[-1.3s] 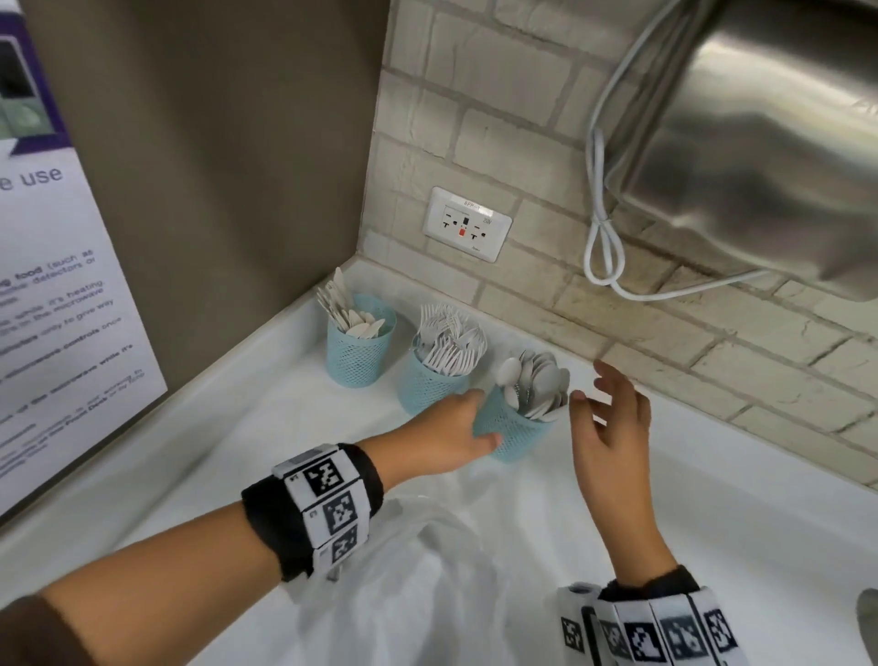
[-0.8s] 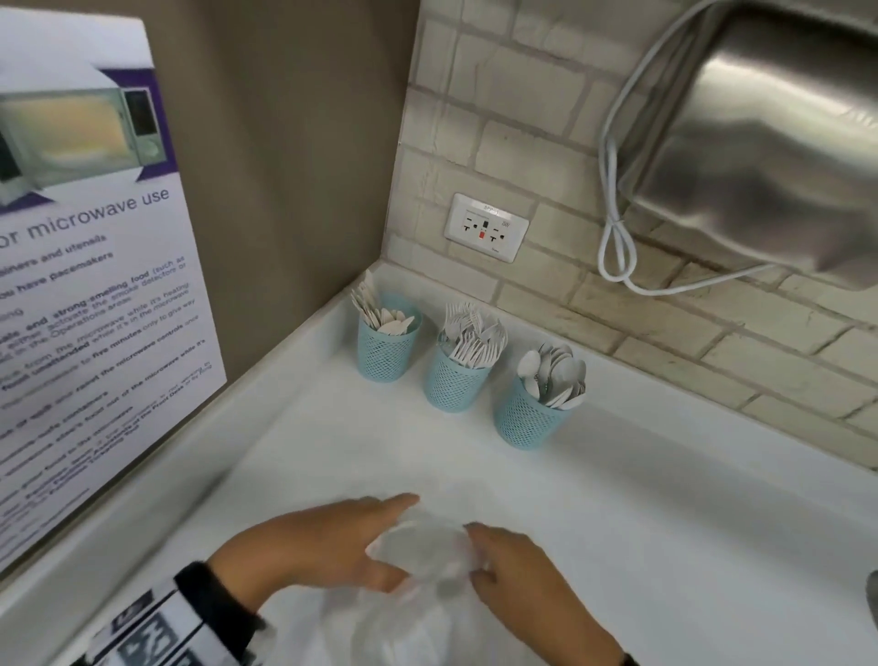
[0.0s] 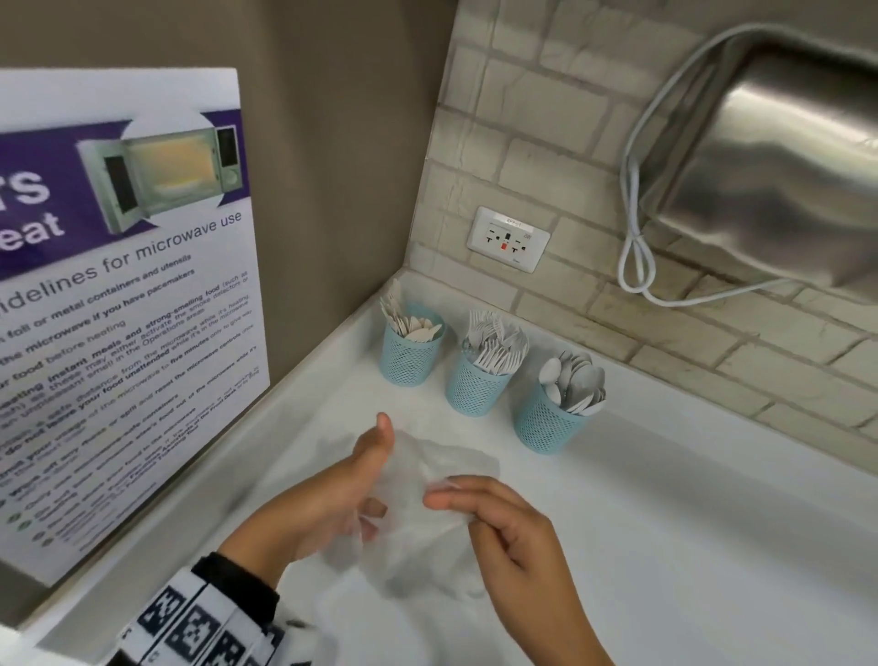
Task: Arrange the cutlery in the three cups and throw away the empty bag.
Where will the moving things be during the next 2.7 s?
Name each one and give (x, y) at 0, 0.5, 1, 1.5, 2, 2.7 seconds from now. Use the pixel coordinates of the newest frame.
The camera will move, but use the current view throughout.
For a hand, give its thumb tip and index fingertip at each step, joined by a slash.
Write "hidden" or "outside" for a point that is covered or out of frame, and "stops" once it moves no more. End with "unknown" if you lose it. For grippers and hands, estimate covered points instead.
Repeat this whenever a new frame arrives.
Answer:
clear plastic bag: (418, 519) (459, 487) (461, 496) (432, 463) (452, 481) (451, 474)
left hand: (399, 413)/(410, 421) (447, 490)/(455, 524) (458, 484)/(450, 467) (434, 427)/(407, 451) (432, 442)/(414, 455) (458, 463)/(438, 466)
right hand: (478, 525)/(424, 508) (445, 478)/(484, 419) (444, 475)/(435, 455) (452, 483)/(457, 446) (476, 460)/(450, 454) (490, 455)/(458, 456)

